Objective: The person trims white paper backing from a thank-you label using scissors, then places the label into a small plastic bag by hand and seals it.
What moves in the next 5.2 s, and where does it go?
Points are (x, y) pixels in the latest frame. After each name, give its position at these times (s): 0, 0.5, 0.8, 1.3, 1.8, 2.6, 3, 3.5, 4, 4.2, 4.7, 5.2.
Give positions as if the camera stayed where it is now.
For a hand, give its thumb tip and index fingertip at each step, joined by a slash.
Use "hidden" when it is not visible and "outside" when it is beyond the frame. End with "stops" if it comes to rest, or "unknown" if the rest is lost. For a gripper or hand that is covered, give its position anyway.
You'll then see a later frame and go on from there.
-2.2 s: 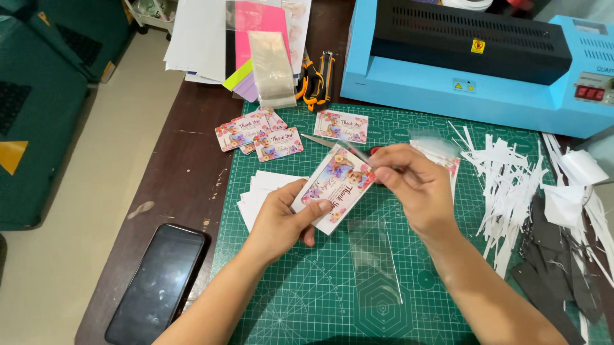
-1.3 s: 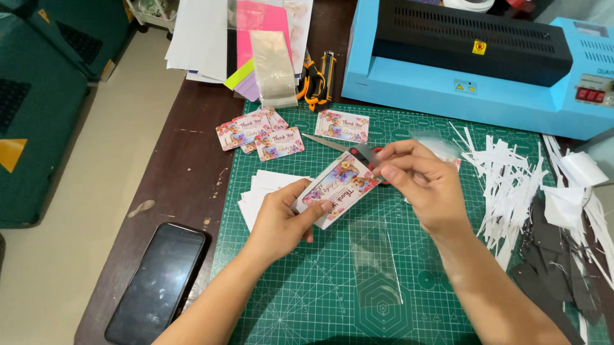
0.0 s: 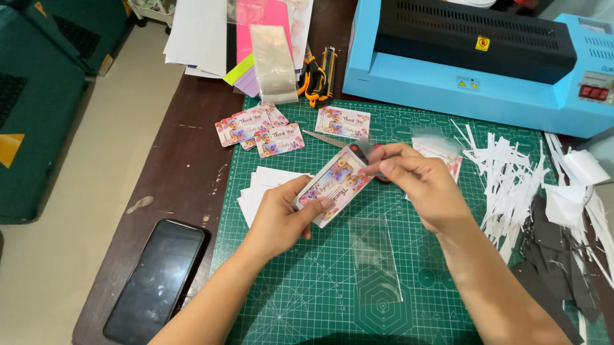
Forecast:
clear bag with floral thank-you card: (337, 186) (332, 190) (332, 191) (340, 194) (440, 166) (434, 189) stops
small clear plastic bag: (375, 260) (375, 260) (375, 260) (375, 260) (375, 260) (358, 255) (268, 169) (269, 171) (308, 197) (322, 194) (318, 194) (320, 205)
white backing card with floral edge: (273, 179) (273, 179) (273, 179) (273, 179) (273, 179) (273, 179) (273, 179) (296, 187) (361, 149) (366, 140) (359, 157) (363, 174)
left hand: (329, 203)/(328, 196) (325, 204)/(328, 197) (323, 208)/(324, 198) (325, 208)/(328, 199) (293, 191)/(281, 165) (350, 229)/(339, 206) (278, 168)/(264, 175) (221, 148)/(265, 165) (304, 181)/(305, 181) (318, 191)/(318, 191) (323, 193)/(321, 193) (324, 202)/(321, 206)
right hand: (381, 165)/(366, 168) (372, 183)/(363, 178) (368, 193)/(358, 185) (369, 191)/(358, 181) (466, 147)/(473, 125) (364, 237)/(369, 232) (295, 196)/(311, 169) (309, 193)/(317, 166) (390, 151)/(382, 138) (395, 142)/(398, 118) (395, 154)/(396, 125) (394, 162)/(391, 145)

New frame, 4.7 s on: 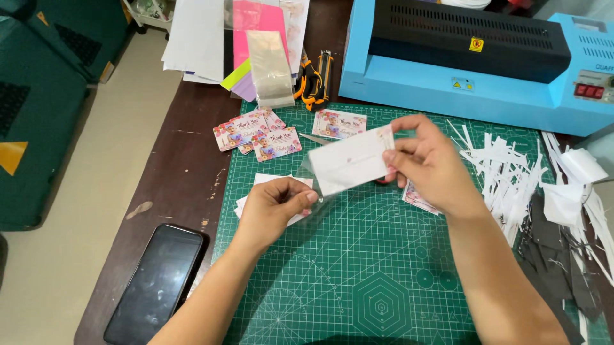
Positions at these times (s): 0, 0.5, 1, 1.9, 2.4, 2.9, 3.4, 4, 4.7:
small clear plastic bag: (312, 196) (314, 207) (325, 205) (316, 213) (319, 242) (334, 201) (329, 208) (233, 150) (311, 193)
white backing card with floral edge: (352, 160) (358, 176) (344, 198) (317, 209) (308, 238) (320, 205) (313, 214) (208, 172) (269, 209)
floral thank-you card: (276, 144) (276, 144) (276, 144) (276, 144) (276, 144) (276, 144) (276, 144) (281, 146) (377, 149)
left hand: (319, 195)/(317, 196) (320, 204)/(318, 208) (324, 211)/(322, 209) (316, 193)/(309, 195) (319, 194)/(318, 198) (339, 208)/(338, 208) (334, 204)/(331, 208) (245, 151)/(245, 160) (315, 195)/(312, 194)
right hand: (389, 156)/(389, 128) (388, 164)/(385, 147) (363, 181)/(353, 169) (331, 199)/(328, 195) (329, 194)/(328, 195) (364, 158)/(364, 159) (359, 163)/(359, 165) (287, 160)/(280, 139) (394, 137)/(393, 120)

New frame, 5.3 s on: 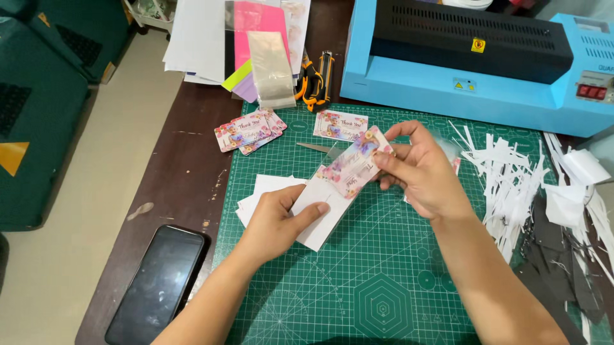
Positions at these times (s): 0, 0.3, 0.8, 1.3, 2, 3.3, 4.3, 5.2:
small clear plastic bag: (325, 201) (327, 201) (325, 200) (323, 201) (323, 203) (419, 182) stops
floral thank-you card: (356, 163) (341, 182) (329, 199) (325, 205) (322, 213) (427, 184) stops
small clear plastic bag: hidden hidden hidden hidden hidden (265, 70) (265, 66) (266, 47)
left hand: (326, 207)/(322, 213) (332, 208)/(326, 215) (329, 204)/(328, 210) (331, 204)/(330, 210) (337, 207)/(333, 214) (286, 209)/(269, 178) (283, 209)/(268, 179) (288, 204)/(268, 181)
right hand: (378, 158)/(387, 137) (361, 174)/(368, 153) (390, 154)/(350, 172) (383, 162)/(347, 180) (351, 194)/(344, 188) (296, 113)/(290, 98) (282, 97)/(292, 100) (300, 10)/(300, 15)

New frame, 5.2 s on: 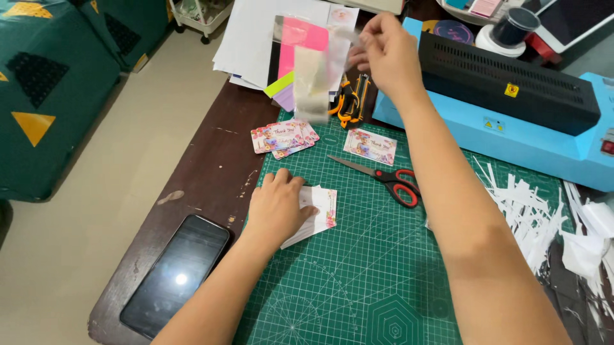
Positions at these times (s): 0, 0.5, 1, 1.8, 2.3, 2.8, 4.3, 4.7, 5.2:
small clear plastic bag: (326, 62) (390, 235) (376, 260) (336, 180) (330, 168) (360, 196) (371, 207) (374, 211) (373, 216)
spare clear plastic bag: (326, 62) (389, 237) (374, 269) (377, 288) stops
white backing card with floral edge: (315, 203) (315, 203) (315, 203) (320, 205) (388, 173) (446, 174) (417, 172) (400, 186) (396, 197)
left hand: (317, 211)/(299, 186) (375, 243)/(375, 242) (370, 238)/(365, 223) (323, 183)/(320, 175) (314, 169)/(316, 167) (346, 202)/(347, 203) (359, 211)/(364, 209) (355, 210)/(361, 204) (358, 210)/(363, 203)
right hand: (365, 34)/(365, 39) (417, 201)/(410, 194) (400, 253)/(392, 227) (328, 225)/(342, 190) (418, 187)/(409, 174) (495, 182)/(489, 176) (452, 172)/(450, 162) (432, 181)/(431, 171) (426, 186)/(421, 177)

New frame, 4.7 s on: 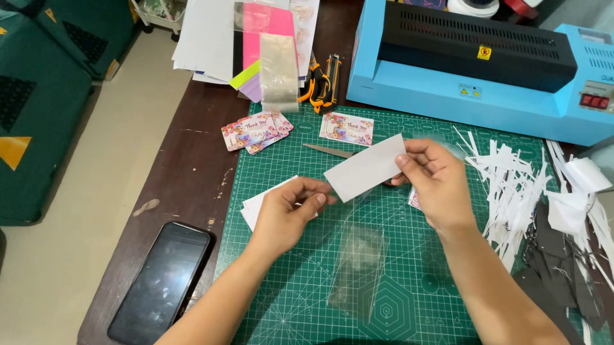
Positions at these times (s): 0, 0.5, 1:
small clear plastic bag: (343, 196) (342, 202) (340, 262)
white backing card with floral edge: (366, 168) (363, 180) (362, 204)
left hand: (326, 197)/(332, 190) (328, 197)/(333, 189) (339, 221)/(335, 204)
right hand: (401, 157)/(400, 147) (396, 164)/(390, 155) (368, 180)/(365, 167)

